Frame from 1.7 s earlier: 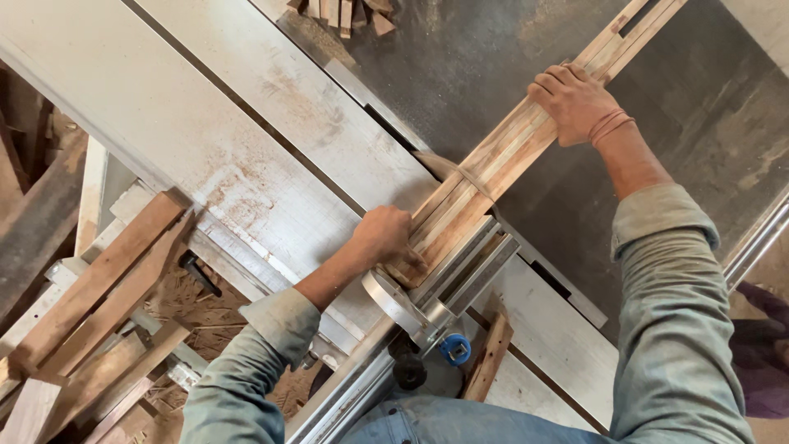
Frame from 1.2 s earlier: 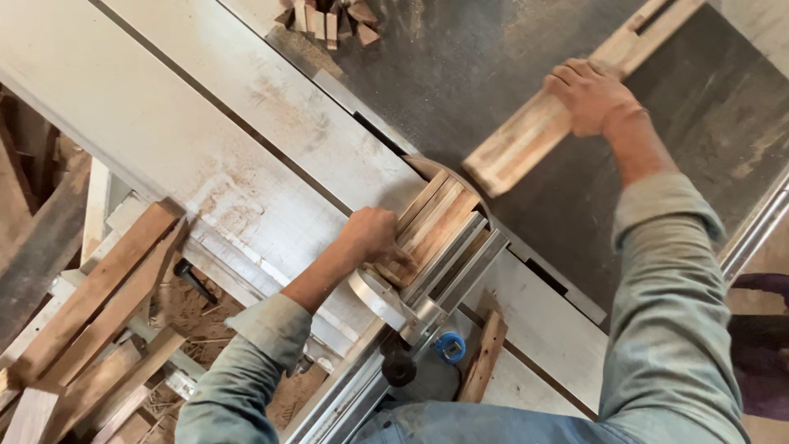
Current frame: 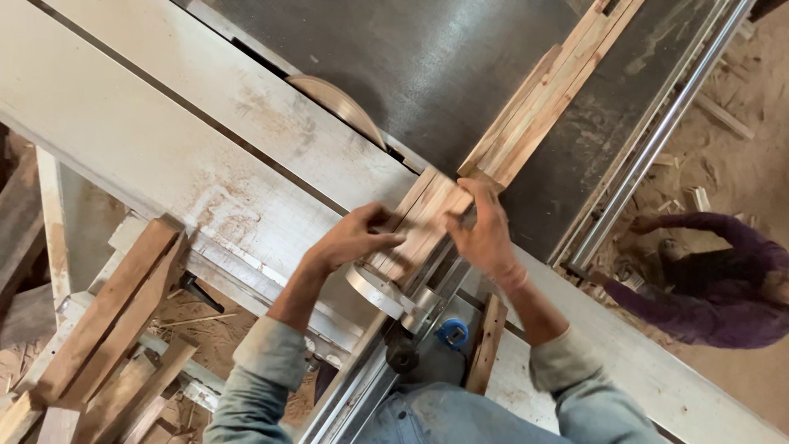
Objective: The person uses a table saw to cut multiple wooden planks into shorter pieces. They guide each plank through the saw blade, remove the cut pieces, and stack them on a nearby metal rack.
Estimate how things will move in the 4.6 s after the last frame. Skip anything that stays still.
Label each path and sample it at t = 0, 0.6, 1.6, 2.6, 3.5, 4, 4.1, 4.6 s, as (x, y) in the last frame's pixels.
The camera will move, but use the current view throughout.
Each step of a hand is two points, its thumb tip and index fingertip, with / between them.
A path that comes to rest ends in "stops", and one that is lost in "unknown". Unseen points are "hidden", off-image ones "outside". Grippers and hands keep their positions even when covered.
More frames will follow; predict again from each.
bundle of wooden strips: (551, 92) (551, 92) (571, 81) (493, 132) (468, 148) (476, 133) stops
bundle of short wood pieces: (419, 224) (601, 231) hidden hidden hidden hidden hidden hidden
left hand: (401, 244)/(392, 222) (541, 274)/(563, 200) (495, 159)/(477, 115) (397, 248)/(389, 210) (395, 249)/(381, 233) (411, 263)/(386, 227) stops
right hand: (445, 213)/(461, 182) (613, 234)/(665, 222) (652, 220)/(684, 208) (492, 86)/(557, 46) (491, 93)/(538, 49) (510, 96)/(529, 50) (516, 106)/(513, 56) (517, 100)/(492, 85)

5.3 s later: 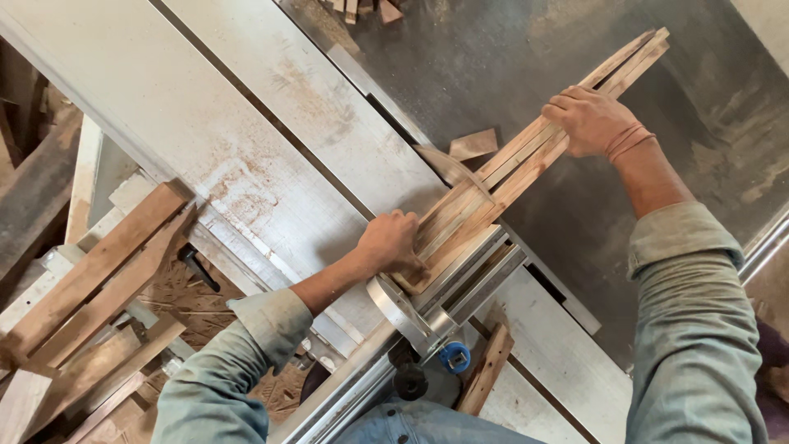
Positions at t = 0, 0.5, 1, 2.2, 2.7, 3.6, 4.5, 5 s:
bundle of wooden strips: (530, 154) (587, 73) (662, 191) (588, 119) (588, 119) (602, 110) (500, 184) (486, 193)
bundle of short wood pieces: hidden (446, 233) (445, 235) (444, 256) (750, 350) hidden hidden hidden
left hand: (425, 278)/(406, 235) (424, 275)/(405, 235) (425, 277)/(404, 236) (425, 272)/(430, 238) (717, 372)/(712, 313) (518, 159)/(523, 119) (420, 255)/(416, 221) (421, 283)/(416, 233)
right hand: (566, 128)/(545, 110) (579, 106)/(608, 78) (660, 187)/(642, 159) (461, 234)/(487, 214) (758, 347)/outside (656, 290)/(677, 282) (534, 99)/(574, 70) (531, 114)/(559, 91)

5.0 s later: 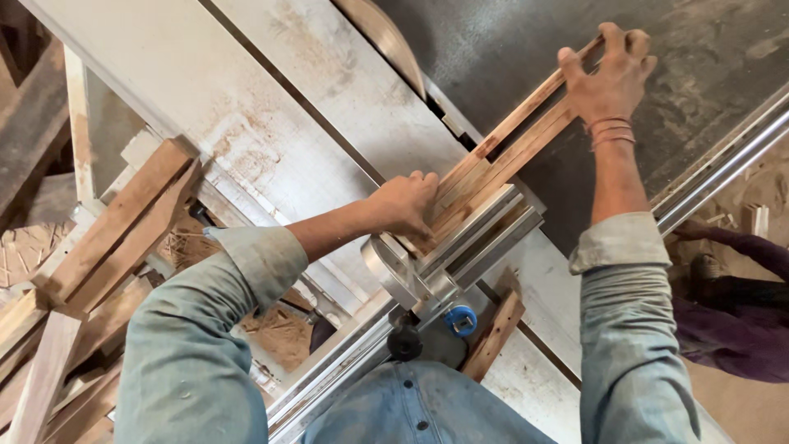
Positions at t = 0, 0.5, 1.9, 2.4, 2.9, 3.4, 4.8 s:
bundle of wooden strips: (505, 148) (507, 148) (515, 142) (568, 103) (648, 166) (642, 144) (605, 103)
sliding saw table with aluminium fence: (385, 327) (385, 327) (390, 318) stops
left hand: (431, 246)/(427, 192) (431, 244)/(422, 201) (432, 244)/(422, 203) (430, 239)/(423, 198) (431, 239)/(421, 195) (432, 244)/(419, 197) (457, 212)/(445, 183)
right hand: (564, 54)/(602, 22) (595, 53)/(608, 36) (606, 84)/(577, 59) (616, 94)/(594, 61) (708, 143)/(687, 117) (615, 163)/(625, 128) (525, 156)/(514, 156)

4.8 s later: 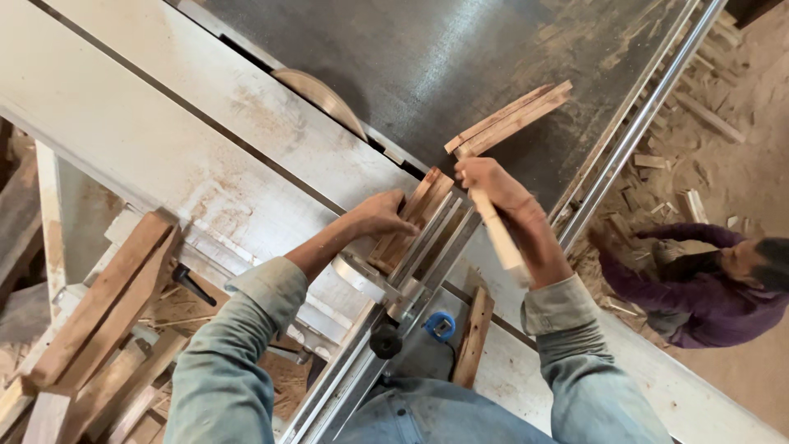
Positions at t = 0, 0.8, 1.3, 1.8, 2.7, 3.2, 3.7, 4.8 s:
bundle of wooden strips: (509, 121) (509, 121) (509, 121) (509, 121) (431, 194) (419, 214) (422, 216) (418, 210)
bundle of short wood pieces: (413, 220) (582, 195) hidden hidden hidden hidden hidden hidden
short pale wood slat: (496, 224) (647, 318) (618, 323) hidden hidden hidden hidden hidden
left hand: (415, 232)/(401, 211) (556, 230)/(572, 180) (647, 275)/(661, 231) (473, 269)/(486, 245) (366, 213)/(384, 205) (405, 248)/(389, 232) stops
right hand: (457, 172)/(450, 174) (676, 272)/(669, 223) (648, 298)/(660, 286) outside (438, 143)/(470, 128) (460, 172)/(454, 162) (458, 188)/(457, 161) (394, 287)/(392, 258)

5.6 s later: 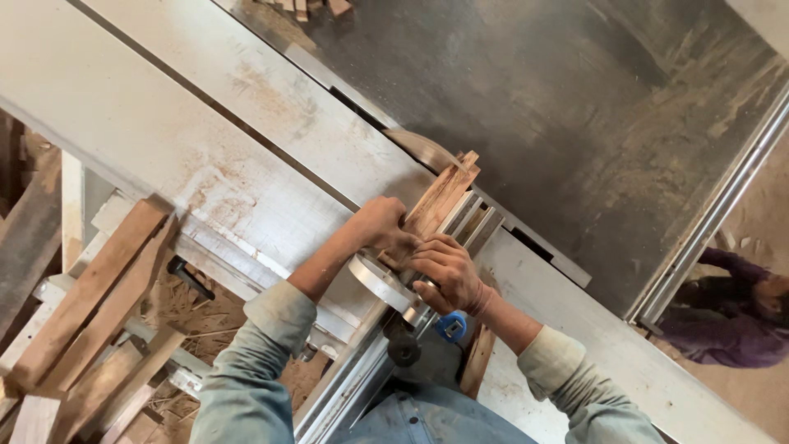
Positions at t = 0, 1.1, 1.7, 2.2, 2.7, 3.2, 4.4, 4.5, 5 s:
bundle of wooden strips: (432, 212) (428, 219) (436, 242) (692, 275) hidden hidden hidden hidden hidden
sliding saw table with aluminium fence: (380, 335) (378, 331) outside stops
left hand: (416, 245)/(394, 230) (421, 246)/(395, 226) (404, 242)/(409, 224) (392, 292)/(397, 255) (355, 371)/(354, 343) (251, 415)/(236, 406) outside outside outside
right hand: (413, 285)/(412, 265) (453, 234)/(456, 217) (417, 226)/(457, 192) (649, 249)/(720, 255) (667, 215)/(698, 220) (324, 333)/(324, 306) (172, 410)/(149, 397) (154, 397)/(135, 394) (226, 372)/(219, 370)

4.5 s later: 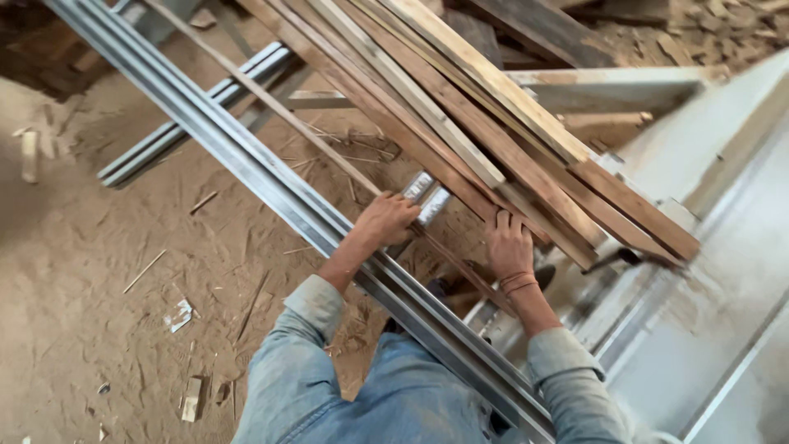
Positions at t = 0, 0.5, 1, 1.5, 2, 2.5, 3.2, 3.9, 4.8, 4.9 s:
long thin brown wooden strip: (330, 153) (333, 154) (332, 156) (345, 171) (328, 161) (331, 163) (342, 174) (347, 183) (424, 244) (444, 253)
long reddish wooden strip: (376, 123) (351, 144) (341, 149) (350, 163) (334, 152) (336, 153) (350, 165) (353, 174) (430, 238) (449, 248)
long reddish wooden strip: (385, 111) (385, 111) (389, 135) (355, 157) (339, 145) (342, 145) (355, 158) (359, 166) (415, 221) (433, 230)
long pale wooden strip: (413, 95) (413, 95) (413, 95) (413, 95) (392, 79) (375, 112) (355, 144) (368, 156) (433, 222) (453, 233)
left hand: (406, 228)/(410, 217) (415, 228)/(424, 200) (426, 241)/(435, 194) (419, 241)/(425, 211) (412, 238)/(422, 209) (411, 243)/(434, 200) (414, 252)/(453, 198) (415, 262)/(446, 207) (484, 315)/(504, 275) (507, 332)/(528, 290)
right hand: (494, 230)/(499, 216) (516, 295)/(506, 281) (498, 249)/(496, 233) (507, 261)/(504, 247) (480, 180)/(486, 155) (471, 226)/(467, 206) (509, 293)/(513, 280) (542, 299)/(525, 295) outside outside

